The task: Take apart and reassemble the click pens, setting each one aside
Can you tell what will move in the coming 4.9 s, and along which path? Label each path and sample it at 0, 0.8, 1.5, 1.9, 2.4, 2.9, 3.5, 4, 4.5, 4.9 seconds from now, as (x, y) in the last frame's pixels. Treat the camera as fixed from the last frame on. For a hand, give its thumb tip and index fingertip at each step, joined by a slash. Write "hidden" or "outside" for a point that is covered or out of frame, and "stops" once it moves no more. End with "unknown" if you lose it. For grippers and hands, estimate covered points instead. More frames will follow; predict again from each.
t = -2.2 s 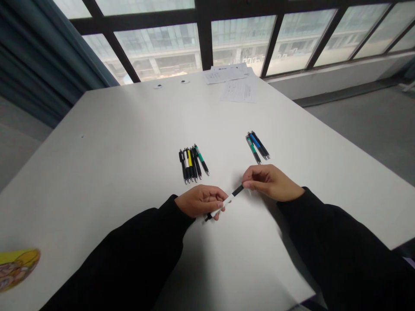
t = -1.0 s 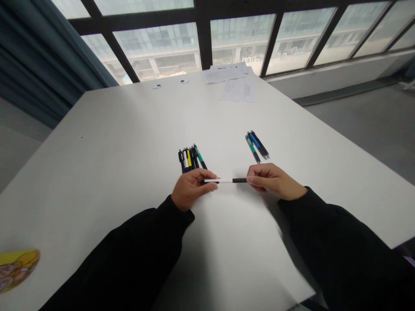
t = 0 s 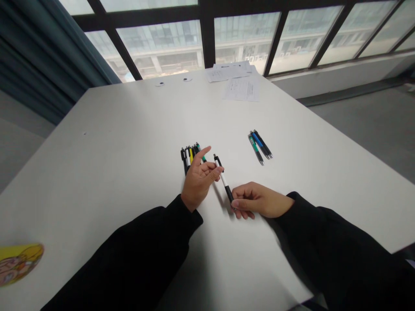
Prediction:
white click pen: (224, 181) (253, 150) stops
green click pen: (203, 156) (203, 156) (216, 157) (236, 171) (232, 165) (232, 161) (231, 163) (232, 165) (235, 169) (242, 174)
left hand: (222, 168)/(212, 150) (216, 175)/(216, 165) (214, 175)/(215, 170) (221, 178)/(225, 178) (214, 170)/(209, 164) (208, 164)/(206, 163) (204, 164)/(206, 171) (204, 164)/(208, 178) (213, 170)/(218, 184) (234, 198)/(236, 197)
right hand: (230, 205)/(241, 213) (258, 163)/(262, 172) (258, 161)/(264, 171) (249, 164)/(249, 162) (254, 161)/(251, 157) (254, 158)/(254, 159) (254, 157)/(256, 168) (254, 156)/(259, 174) (256, 154)/(260, 175) (261, 159)/(248, 181)

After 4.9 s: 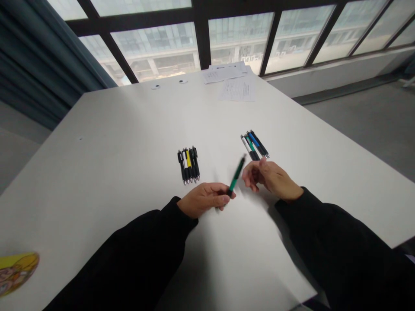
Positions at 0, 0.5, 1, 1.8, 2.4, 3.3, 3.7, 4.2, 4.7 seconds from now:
green click pen: (236, 177) (209, 201) (207, 198) (207, 195) (205, 192) (204, 190) (204, 190) (207, 190) (208, 191)
metal pen tip cone: hidden hidden hidden hidden hidden (252, 206) (256, 214) hidden hidden
left hand: (232, 200)/(234, 198) (230, 196)/(227, 197) (227, 190)/(220, 205) (225, 189)/(223, 202) (222, 185)/(222, 200) (221, 181)/(224, 197) (219, 181)/(224, 197) (223, 182)/(226, 198) (223, 185)/(227, 199)
right hand: (258, 160)/(246, 181) (233, 186)/(247, 203) (233, 193)/(238, 192) (235, 191)/(233, 181) (235, 187)/(237, 184) (245, 183)/(235, 185) (257, 221)/(250, 206) (235, 187)/(236, 187) (238, 189)/(237, 188)

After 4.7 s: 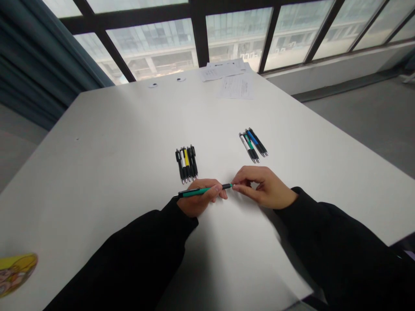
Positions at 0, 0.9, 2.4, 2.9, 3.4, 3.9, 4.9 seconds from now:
green click pen: (205, 190) (201, 186) (194, 181) (191, 181) (197, 180) (212, 189) (237, 187)
thin ink refill: hidden (231, 181) (232, 178) (238, 172) (236, 180) stops
left hand: (221, 184)/(225, 198) (217, 181)/(224, 178) (212, 175)/(217, 178) (207, 172)/(213, 176) (213, 173)/(210, 176) (232, 196)/(225, 188) (218, 185)/(216, 180)
right hand: (235, 188)/(234, 187) (239, 182)/(237, 183) (245, 174)/(246, 177) (249, 170)/(250, 173) (241, 179)/(241, 172) (236, 188)/(231, 186) (258, 180)/(253, 177)

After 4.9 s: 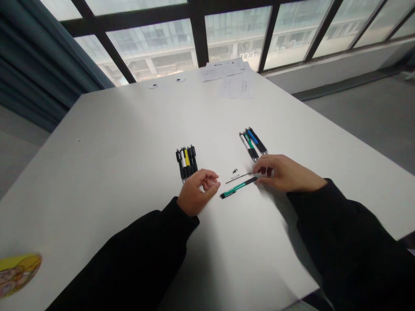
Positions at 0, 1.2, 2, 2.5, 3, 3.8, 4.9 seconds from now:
green click pen: (239, 187) (227, 204) (225, 210) (222, 211) (227, 210) (228, 205) (227, 209)
thin ink refill: (239, 177) (240, 180) (248, 169) (246, 180) hidden hidden hidden
left hand: (219, 185)/(217, 179) (230, 199)/(231, 193) (230, 204)/(230, 199) (233, 203)/(234, 200) (234, 201)/(233, 198) (229, 196)/(234, 178) (232, 201)/(235, 185)
right hand: (259, 179)/(255, 176) (247, 178)/(244, 180) (261, 160)/(258, 160) (248, 177)/(245, 176) (243, 179)/(239, 177) (242, 178)/(238, 172) (244, 170)/(242, 169)

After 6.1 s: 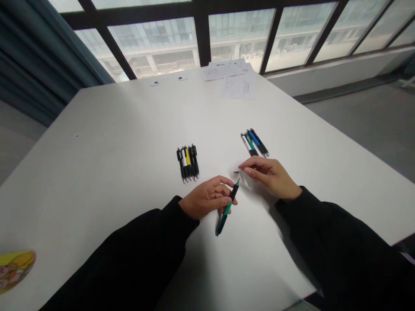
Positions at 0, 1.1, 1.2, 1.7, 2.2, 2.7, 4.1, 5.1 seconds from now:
green click pen: (228, 208) (225, 210) (225, 209) (223, 209) (220, 208) (222, 208) (224, 209) (228, 166)
metal pen tip cone: (237, 172) (241, 180) (241, 179) (241, 184) hidden hidden hidden hidden
left hand: (233, 201)/(233, 189) (233, 201)/(238, 194) (233, 200)/(238, 193) (234, 203)/(238, 197) (233, 200)/(237, 198) (235, 203)/(238, 199) (239, 208)/(237, 201) (217, 171)/(217, 173)
right hand: (242, 173)/(237, 171) (242, 183)/(239, 178) (242, 182)/(239, 178) (240, 189)/(239, 188) (241, 192)/(239, 188) (238, 188)/(244, 194) (237, 191)/(256, 195) (250, 167)/(255, 176)

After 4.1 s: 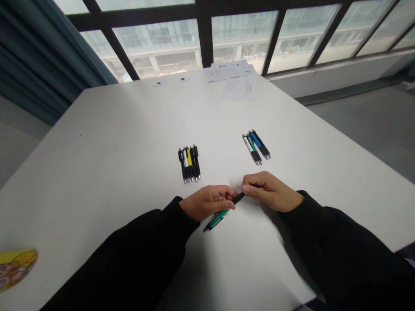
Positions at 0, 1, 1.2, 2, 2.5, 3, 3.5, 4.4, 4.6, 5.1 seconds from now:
green click pen: (225, 212) (230, 168) (221, 177) (225, 189) (225, 189) (231, 165) (245, 153) (248, 148) stops
black click pen: (197, 162) (197, 162) (197, 162) (197, 162) (197, 162) (197, 162) (197, 162) (203, 162) (202, 162) (226, 178)
left hand: (240, 210)/(238, 203) (218, 173)/(219, 174) (216, 171)/(213, 159) (226, 180)/(223, 162) (226, 179)/(222, 162) (225, 177)/(208, 154) (207, 174)/(201, 168) (204, 172)/(196, 171) (204, 172)/(195, 174) (210, 176)/(212, 176)
right hand: (238, 194)/(258, 198) (252, 169)/(256, 178) (233, 201)/(240, 201) (226, 213)/(231, 213) (225, 212)/(232, 212) (239, 182)/(245, 186) (248, 166)/(257, 174) (244, 170)/(253, 179) (243, 171)/(253, 180) (242, 174)/(242, 170)

